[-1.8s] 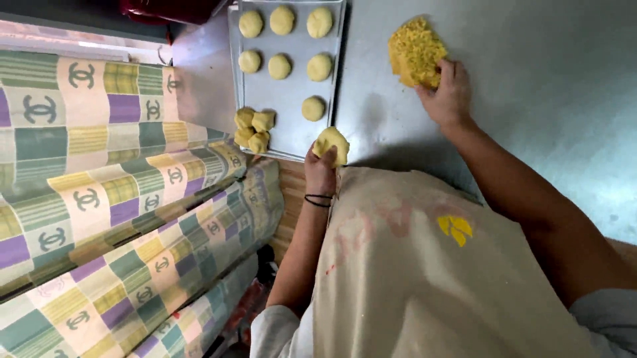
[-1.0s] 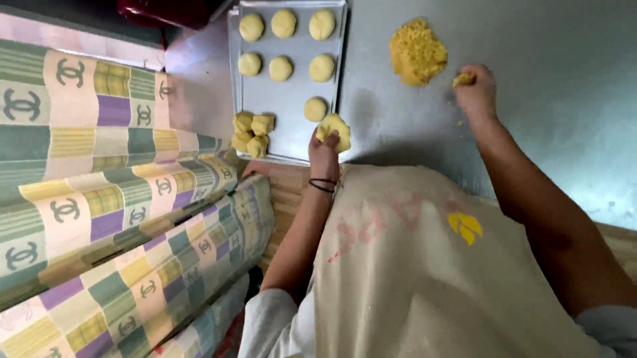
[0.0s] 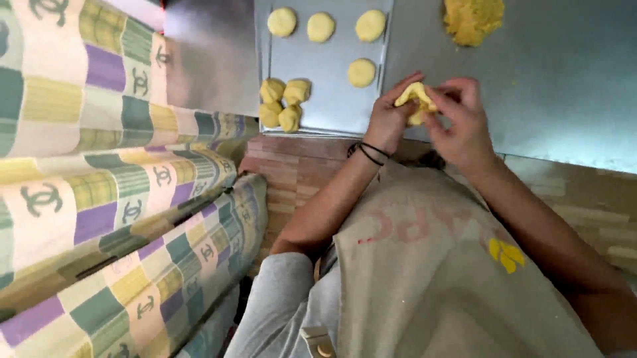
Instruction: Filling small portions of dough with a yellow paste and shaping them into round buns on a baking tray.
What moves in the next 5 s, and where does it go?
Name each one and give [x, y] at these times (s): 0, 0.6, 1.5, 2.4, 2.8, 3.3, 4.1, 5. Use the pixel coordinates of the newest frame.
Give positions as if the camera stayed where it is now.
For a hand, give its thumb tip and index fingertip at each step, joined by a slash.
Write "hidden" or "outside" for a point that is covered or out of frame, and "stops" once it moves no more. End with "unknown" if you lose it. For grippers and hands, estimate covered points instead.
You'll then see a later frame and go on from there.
pale yellow dough piece: [416, 101] [480, 108] [555, 113] [503, 97] [476, 130] [449, 125] [369, 118] [369, 118]
pale yellow dough piece: [297, 92] [297, 92] [297, 92] [297, 92] [297, 92] [297, 92] [297, 92] [412, 69]
left hand: [419, 100]/[420, 76] [483, 107]/[481, 90] [581, 125]/[592, 84] [520, 109]/[498, 67] [392, 156]/[380, 138] [328, 148]/[318, 137] [310, 152]/[303, 139] [410, 81]/[409, 69]
right hand: [426, 108]/[430, 85] [499, 129]/[509, 130] [590, 123]/[586, 110] [513, 104]/[510, 98] [503, 89]/[503, 83] [451, 126]/[458, 114] [325, 95]/[326, 77] [411, 73]/[423, 50]

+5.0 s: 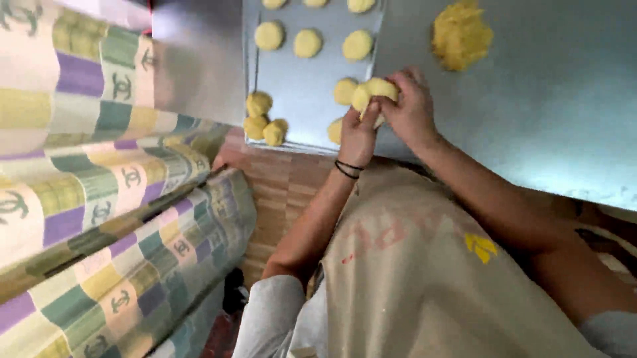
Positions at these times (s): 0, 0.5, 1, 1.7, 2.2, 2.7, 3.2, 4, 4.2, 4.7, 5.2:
pale yellow dough piece: [373, 95] [388, 137] [389, 140] [366, 124] [409, 118] [409, 137] [479, 136] [542, 139] [541, 135] [505, 143] [489, 140]
small lump of yellow paste: hidden hidden hidden [481, 74] [413, 122] hidden hidden hidden hidden hidden hidden
left hand: [373, 106]/[373, 93] [388, 136]/[386, 135] [380, 138]/[381, 132] [372, 115]/[364, 109] [415, 105]/[419, 90] [414, 135]/[422, 104] [478, 150]/[486, 113] [543, 139]/[578, 126] [556, 146]/[587, 128] [525, 164]/[546, 138] [504, 137]/[520, 123]
right hand: [374, 98]/[385, 77] [465, 58]/[485, 30] [470, 56]/[474, 47] [484, 83]/[482, 66] [420, 130]/[434, 107] [426, 144]/[430, 128] [496, 139]/[502, 132] [557, 157]/[556, 148] [556, 136]/[582, 124] [511, 153]/[532, 154] [520, 155]/[520, 157]

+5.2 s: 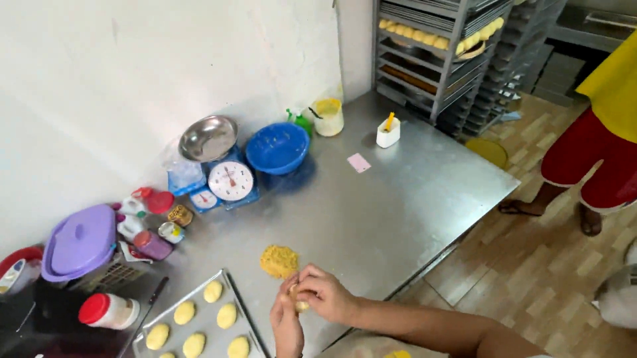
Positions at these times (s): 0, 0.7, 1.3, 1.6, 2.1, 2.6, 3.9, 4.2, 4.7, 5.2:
pale yellow dough piece: [300, 297] [322, 283] [354, 297] [329, 315] outside stops
pale yellow dough piece: outside outside outside outside outside outside outside outside [268, 325] [253, 343]
small lump of yellow paste: hidden hidden hidden hidden hidden hidden hidden [287, 248] [260, 315] [255, 342]
left hand: [288, 291]/[299, 277] [315, 291]/[300, 281] outside outside outside outside outside outside [249, 329]/[259, 319] [251, 337]/[254, 326]
right hand: [299, 291]/[297, 292] [323, 279]/[320, 277] [340, 276]/[333, 269] [319, 314]/[317, 305] outside [340, 298]/[334, 298] [279, 260]/[278, 252] [287, 255]/[287, 250] [259, 319]/[250, 307] [265, 352]/[238, 336]

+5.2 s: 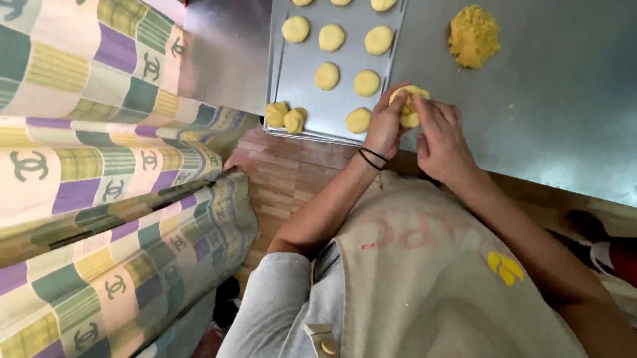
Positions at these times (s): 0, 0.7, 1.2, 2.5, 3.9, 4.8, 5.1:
pale yellow dough piece: [409, 104] [498, 116] [492, 96] [533, 86] [469, 135] [291, 72] [291, 72]
pale yellow dough piece: [295, 120] [295, 120] [295, 120] [295, 120] [295, 120] [297, 121] [312, 137]
left hand: [400, 92]/[406, 84] [485, 122]/[507, 91] [491, 113]/[502, 74] [535, 72]/[553, 58] [373, 169]/[367, 149] [293, 178]/[288, 169] [299, 145]/[292, 133]
right hand: [421, 127]/[422, 93] [507, 119]/[516, 98] [504, 112]/[509, 91] [543, 100]/[553, 76] [481, 113]/[483, 101] [295, 123]/[305, 110] [318, 143]/[313, 119]

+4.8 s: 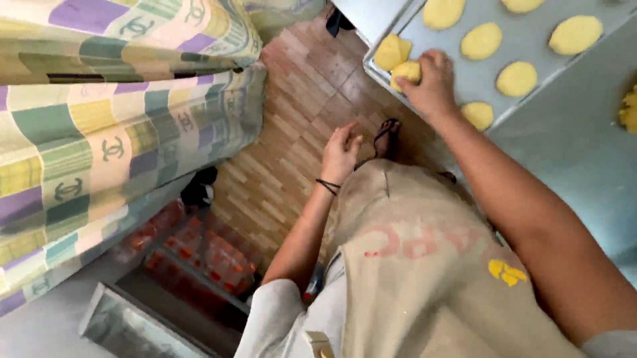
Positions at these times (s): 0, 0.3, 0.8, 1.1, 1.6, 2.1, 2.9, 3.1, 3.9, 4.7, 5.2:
pale yellow dough piece: [405, 75] [415, 110] [472, 118] [488, 143] [483, 154] [499, 125] [544, 150] [546, 142] outside outside outside
left hand: [360, 135]/[358, 121] [392, 106]/[389, 85] [475, 116]/[475, 105] [495, 137]/[491, 137] [493, 158]/[486, 141] [509, 114]/[510, 108] [553, 156]/[585, 128] [542, 141]/[575, 118] outside outside outside
right hand: [398, 74]/[418, 64] [415, 118]/[427, 87] [553, 130]/[568, 114] [623, 105]/outside [632, 102]/outside outside [574, 155]/[582, 144] [540, 174]/[588, 153] outside outside outside

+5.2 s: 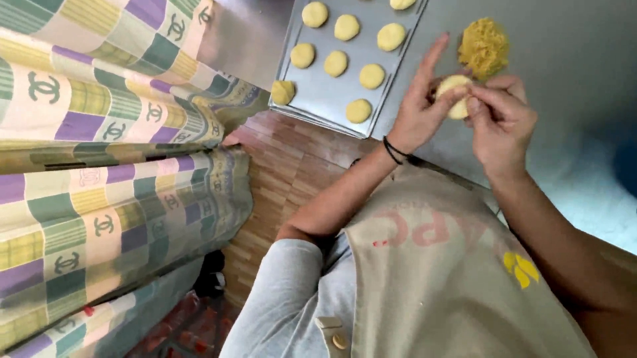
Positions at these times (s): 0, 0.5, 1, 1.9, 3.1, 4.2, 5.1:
pale yellow dough piece: [455, 95] [433, 145] [439, 151] [324, 99] stops
pale yellow dough piece: [283, 92] [283, 92] [283, 92] [283, 107] [394, 118] [386, 87] [460, 115]
left hand: [463, 91]/[451, 41] [393, 144]/[383, 122] [310, 139]/[305, 122] [291, 114]/[281, 102] [390, 120]/[384, 108] [389, 72]/[380, 76] [444, 122]/[461, 89]
right hand: [465, 100]/[465, 89] [436, 133]/[435, 133] [446, 126]/[452, 129] [412, 134]/[410, 127] [475, 34]/[481, 28] [389, 99]/[395, 72] [462, 111]/[472, 98]

